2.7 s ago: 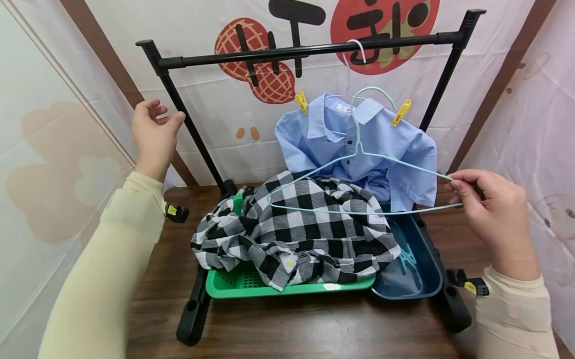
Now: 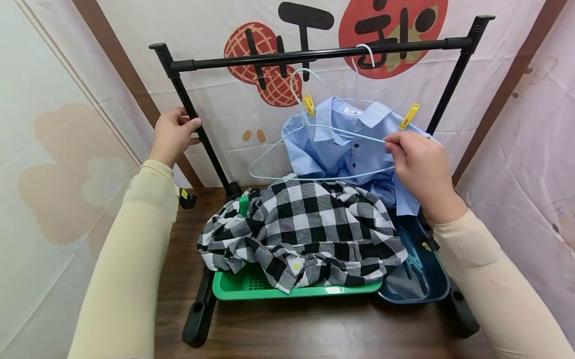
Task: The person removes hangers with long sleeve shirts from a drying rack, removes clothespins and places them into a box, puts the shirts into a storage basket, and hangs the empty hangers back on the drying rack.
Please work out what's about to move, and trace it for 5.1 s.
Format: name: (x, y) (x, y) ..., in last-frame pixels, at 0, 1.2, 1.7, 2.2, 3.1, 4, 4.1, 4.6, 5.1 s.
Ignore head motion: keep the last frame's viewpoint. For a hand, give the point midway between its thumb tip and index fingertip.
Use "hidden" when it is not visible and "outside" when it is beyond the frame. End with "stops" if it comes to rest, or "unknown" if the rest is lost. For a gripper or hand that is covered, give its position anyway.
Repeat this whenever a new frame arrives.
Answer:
mint green wire hanger: (310, 138) (285, 123) (278, 113) (271, 105) (274, 117) (267, 115) (264, 116) (250, 115) (249, 116)
left hand: (189, 118) (191, 122) (192, 124) (193, 125) (194, 128) (196, 130) stops
right hand: (375, 142) (335, 120) (326, 110) (324, 107) (326, 124) (315, 133) (310, 133) (295, 134) (294, 135)

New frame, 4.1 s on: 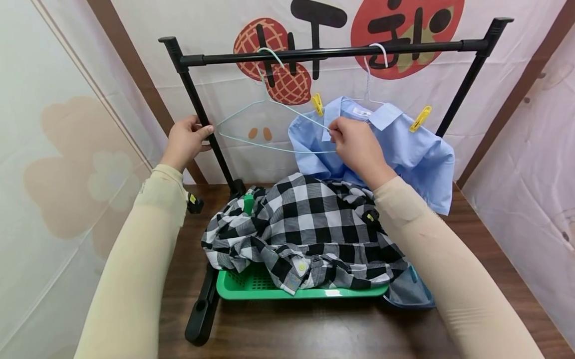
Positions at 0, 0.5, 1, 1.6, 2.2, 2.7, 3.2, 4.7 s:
mint green wire hanger: (272, 114) (258, 113) (257, 113) (260, 114) stops
left hand: (203, 127) (202, 128) (203, 129) (204, 133) (205, 133) (205, 135) stops
right hand: (319, 133) (304, 133) (302, 134) (308, 132) (316, 132) (326, 132) (354, 125) (424, 121)

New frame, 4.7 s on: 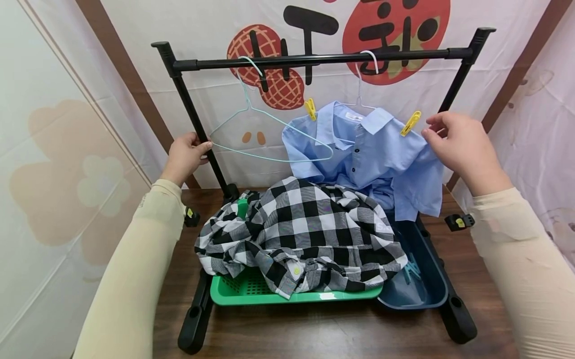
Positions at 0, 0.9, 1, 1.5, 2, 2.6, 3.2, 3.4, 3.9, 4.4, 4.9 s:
left hand: (201, 142) (201, 145) (201, 145) (201, 146) (202, 146) (203, 147) (203, 149) (203, 148) (200, 149) (201, 170) (212, 209)
right hand: (414, 126) (404, 140) (404, 140) (409, 137) (413, 131) (411, 132) (408, 137) (407, 138) (415, 135) (401, 147) (363, 186)

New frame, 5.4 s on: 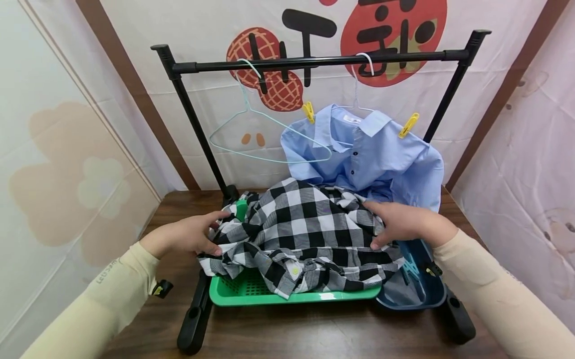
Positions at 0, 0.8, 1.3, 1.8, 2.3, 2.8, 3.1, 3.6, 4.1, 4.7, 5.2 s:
left hand: (217, 230) (222, 217) (272, 227) (277, 265) (276, 271) (282, 271) (283, 261) (279, 199) (279, 202) (275, 195) (270, 189)
right hand: (353, 222) (341, 197) (295, 222) (300, 263) (295, 270) (302, 266) (301, 258) (298, 193) (295, 200) (301, 190) (303, 185)

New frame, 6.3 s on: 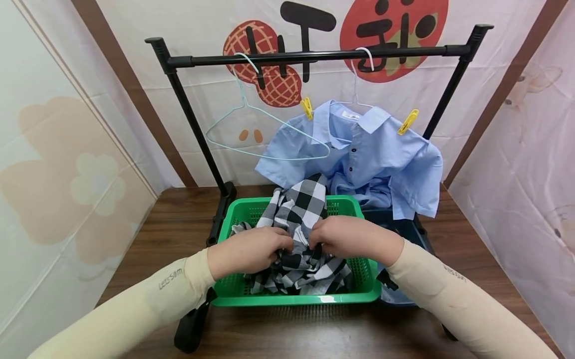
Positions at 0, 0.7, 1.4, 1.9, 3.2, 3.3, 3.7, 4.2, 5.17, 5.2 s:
black and white plaid shirt: (296, 239) (299, 242) (295, 243) (294, 251) (298, 259) stops
left hand: (272, 252) (287, 253) (277, 195) (269, 216) (275, 253) (275, 247) (263, 216) (218, 171) (175, 127) (176, 127)
right hand: (306, 248) (299, 240) (298, 194) (302, 222) (310, 265) (310, 262) (316, 246) (344, 205) (419, 142) (419, 141)

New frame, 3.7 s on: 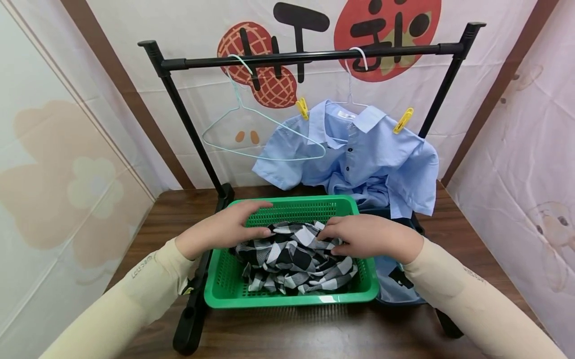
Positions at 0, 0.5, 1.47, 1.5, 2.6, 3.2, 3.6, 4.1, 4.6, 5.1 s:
white wire hanger: (349, 94) (349, 94) (349, 94) (349, 94) (349, 94) (349, 95) (349, 95) (350, 93) (348, 85) (344, 80)
yellow clothespin: (403, 121) (403, 121) (403, 121) (403, 121) (402, 122) (400, 124) (405, 120) (408, 114) (406, 106) (401, 99)
left hand: (260, 217) (214, 173) (171, 130) (171, 130) (184, 135) (185, 138) (187, 139) (188, 143) (189, 145) (191, 147)
right hand: (313, 246) (341, 205) (414, 141) (414, 140) (404, 142) (403, 143) (409, 138) (414, 130) (412, 120) (409, 113)

